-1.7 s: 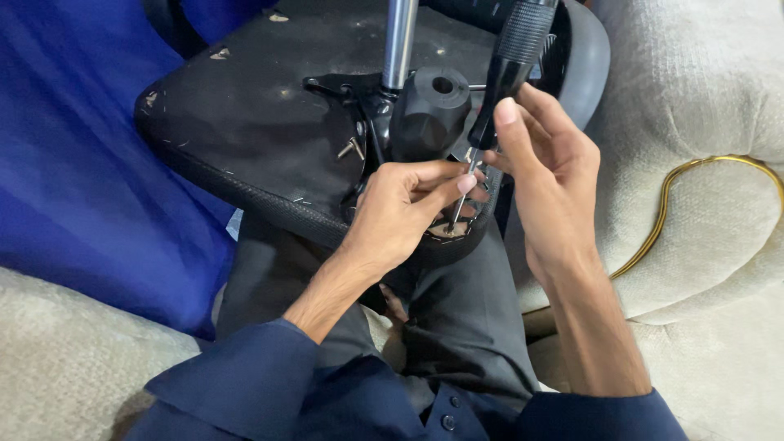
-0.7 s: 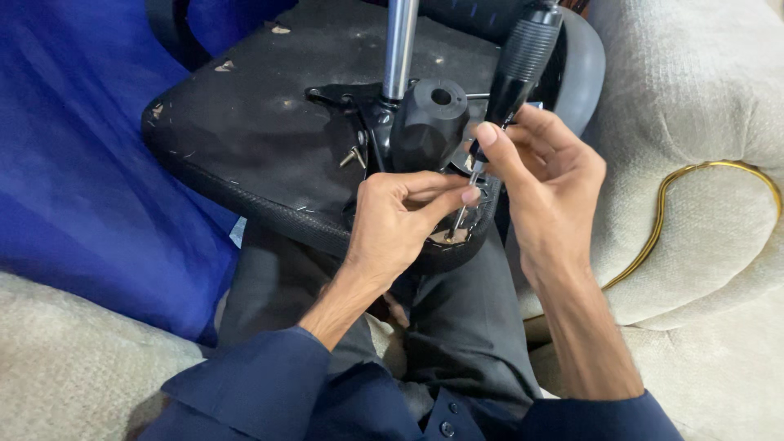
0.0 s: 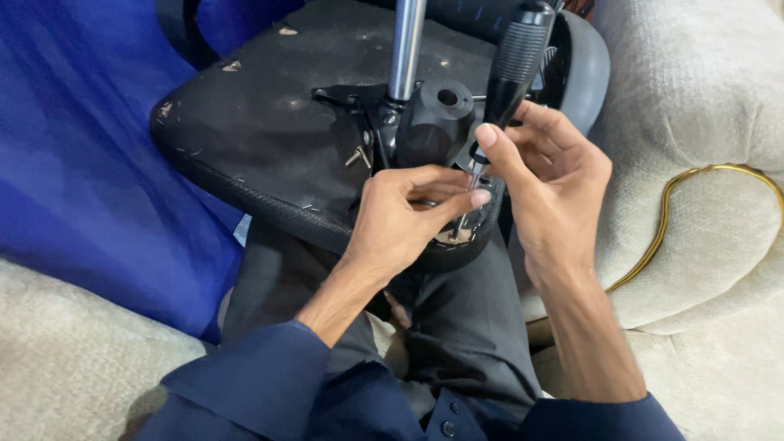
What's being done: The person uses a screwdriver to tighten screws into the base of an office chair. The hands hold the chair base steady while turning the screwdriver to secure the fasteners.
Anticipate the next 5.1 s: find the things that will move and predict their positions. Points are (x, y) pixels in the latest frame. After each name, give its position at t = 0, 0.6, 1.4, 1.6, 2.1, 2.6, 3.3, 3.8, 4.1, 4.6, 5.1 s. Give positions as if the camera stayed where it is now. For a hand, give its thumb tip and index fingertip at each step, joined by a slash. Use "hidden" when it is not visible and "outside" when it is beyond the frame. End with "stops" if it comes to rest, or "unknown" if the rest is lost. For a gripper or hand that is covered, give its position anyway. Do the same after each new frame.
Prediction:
black-handled screwdriver: (499, 113) (509, 117) (505, 112) (512, 115) (494, 111) (521, 120) (504, 117) (506, 116) (533, 123) (508, 115) (510, 115)
left hand: (480, 200)/(472, 181) (479, 199)/(477, 187) (477, 183)/(484, 172) (487, 188)/(484, 176) (479, 181)/(491, 178) (490, 199)/(480, 191) (489, 199)/(475, 189) (481, 187)/(489, 171) (488, 200)/(476, 187) (486, 179)/(502, 170) (484, 194)/(480, 179)
right hand: (486, 134)/(499, 109) (487, 136)/(491, 112) (524, 125)/(506, 102) (487, 129)/(498, 100) (505, 132)/(505, 103) (508, 125)/(509, 111) (476, 138)/(484, 112) (521, 127)/(488, 117) (507, 125)/(512, 110) (516, 129)/(516, 116) (509, 131)/(521, 108)

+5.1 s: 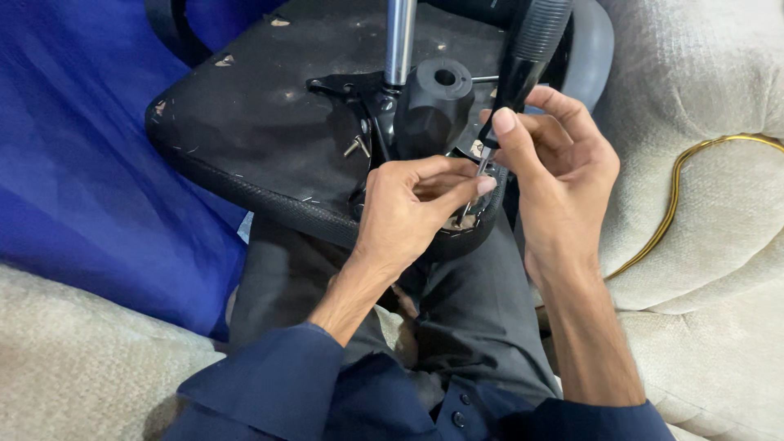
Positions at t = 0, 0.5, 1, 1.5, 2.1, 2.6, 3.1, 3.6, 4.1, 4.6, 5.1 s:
black-handled screwdriver: (507, 103) (518, 109) (517, 112) (502, 113) (509, 107) (520, 102) (530, 107) (521, 108) (520, 108) (512, 109) (504, 106)
left hand: (484, 186)/(480, 171) (484, 187)/(481, 171) (466, 225)/(459, 208) (469, 224)/(457, 206) (478, 218)/(456, 207) (475, 224)/(463, 201) (481, 223)/(461, 206) (481, 201)/(474, 190) (479, 186)/(489, 168) (487, 194)/(472, 177) (488, 180)/(485, 164)
right hand: (507, 120)/(518, 96) (494, 121)/(499, 93) (530, 109)/(517, 77) (505, 121)/(510, 83) (519, 112)/(525, 70) (512, 113)/(512, 74) (501, 113)/(511, 69) (516, 116)/(502, 90) (526, 117)/(511, 91) (510, 123)/(513, 102) (508, 122)/(514, 87)

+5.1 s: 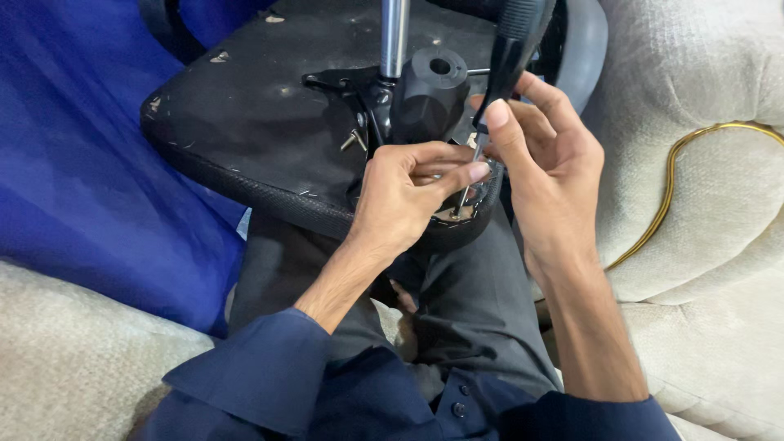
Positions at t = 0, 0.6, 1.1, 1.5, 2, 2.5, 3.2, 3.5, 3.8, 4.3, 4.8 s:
black-handled screwdriver: (496, 96) (518, 93) (507, 100) (500, 102) (505, 102) (511, 99) (511, 98) (520, 91) (508, 91) (507, 86) (504, 92)
left hand: (482, 171)/(479, 155) (484, 175)/(476, 160) (510, 215)/(515, 219) (505, 220)/(510, 257) (503, 222)/(505, 254) (489, 230)/(502, 246) (509, 243)/(516, 236) (458, 179)/(464, 162) (481, 167)/(488, 136) (480, 170)/(482, 154) (478, 167)/(493, 158)
right hand: (500, 111)/(506, 76) (487, 105)/(489, 81) (524, 98)/(505, 74) (516, 92)/(517, 57) (519, 89)/(496, 74) (523, 96)/(514, 63) (523, 92)/(516, 52) (505, 100)/(519, 64) (517, 95)/(496, 77) (493, 96)/(495, 76) (519, 99)/(499, 80)

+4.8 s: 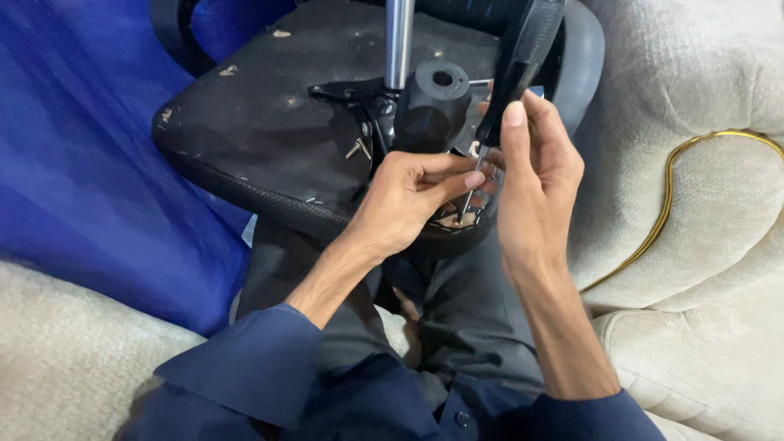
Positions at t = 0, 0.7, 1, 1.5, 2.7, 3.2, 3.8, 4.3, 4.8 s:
black-handled screwdriver: (502, 103) (501, 103) (496, 101) (514, 107) (490, 107) (483, 107) stops
left hand: (478, 175)/(492, 166) (476, 182)/(480, 170) (474, 173)/(486, 158) (483, 183)/(476, 172) (473, 187)/(469, 174) (468, 178)/(478, 177) (475, 188)/(471, 176) (465, 176)/(478, 168) (471, 182)/(468, 171)
right hand: (516, 110)/(498, 92) (507, 109)/(501, 94) (513, 113)/(505, 90) (492, 119)/(511, 96) (494, 117)/(492, 98) (490, 116)/(486, 98) (486, 115)/(480, 108) (494, 113)/(483, 102) (461, 124)/(472, 106)

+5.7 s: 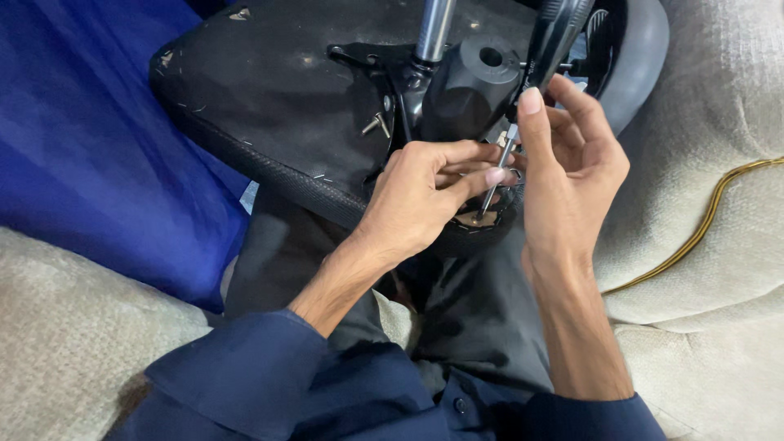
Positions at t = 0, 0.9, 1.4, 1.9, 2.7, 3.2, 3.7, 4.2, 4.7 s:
black-handled screwdriver: (526, 96) (532, 95) (543, 96) (542, 97) (562, 100) (559, 103) (552, 95) (525, 99) (518, 105)
left hand: (498, 172)/(512, 154) (494, 179)/(505, 164) (506, 184)/(507, 166) (504, 174)/(513, 167) (517, 192)/(495, 178) (503, 192)/(508, 172) (508, 190)/(501, 166) (379, 81)/(366, 76) (354, 104)/(340, 70)
right hand: (531, 106)/(541, 85) (546, 99)/(525, 91) (535, 102)/(540, 85) (554, 97)/(552, 69) (521, 123)/(532, 92) (563, 111)/(549, 80) (531, 102)/(530, 83) (531, 74)/(499, 87) (516, 88)/(504, 114)

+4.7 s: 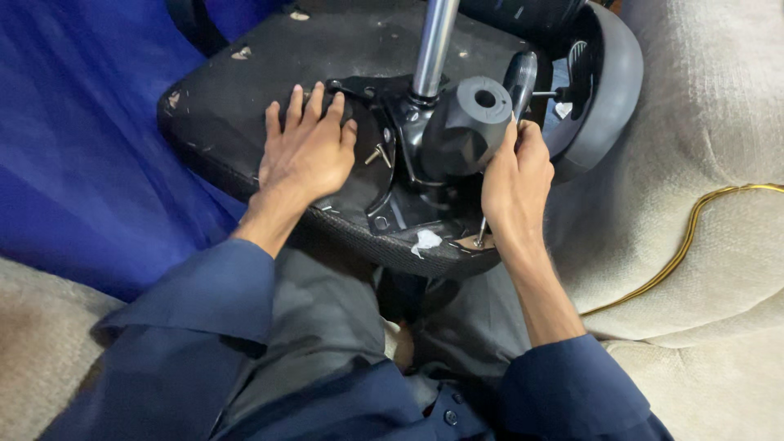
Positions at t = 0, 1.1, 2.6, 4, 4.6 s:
black-handled screwdriver: (512, 130) (503, 127) (536, 105) (546, 96) (596, 97)
black office chair: (396, 113) (391, 110) (410, 105) (402, 79) (401, 86)
small metal screw: (478, 244) (478, 244) (478, 244) hidden (525, 208)
left hand: (351, 127)/(336, 93) (268, 60)/(197, 48) (294, 66)/(222, 48) (439, 113)/(382, 62) (514, 190)/(520, 168)
right hand: (510, 115)/(498, 137) (502, 124)/(500, 131) (538, 107)/(525, 92) (543, 94)/(525, 94) (606, 79)/(575, 73)

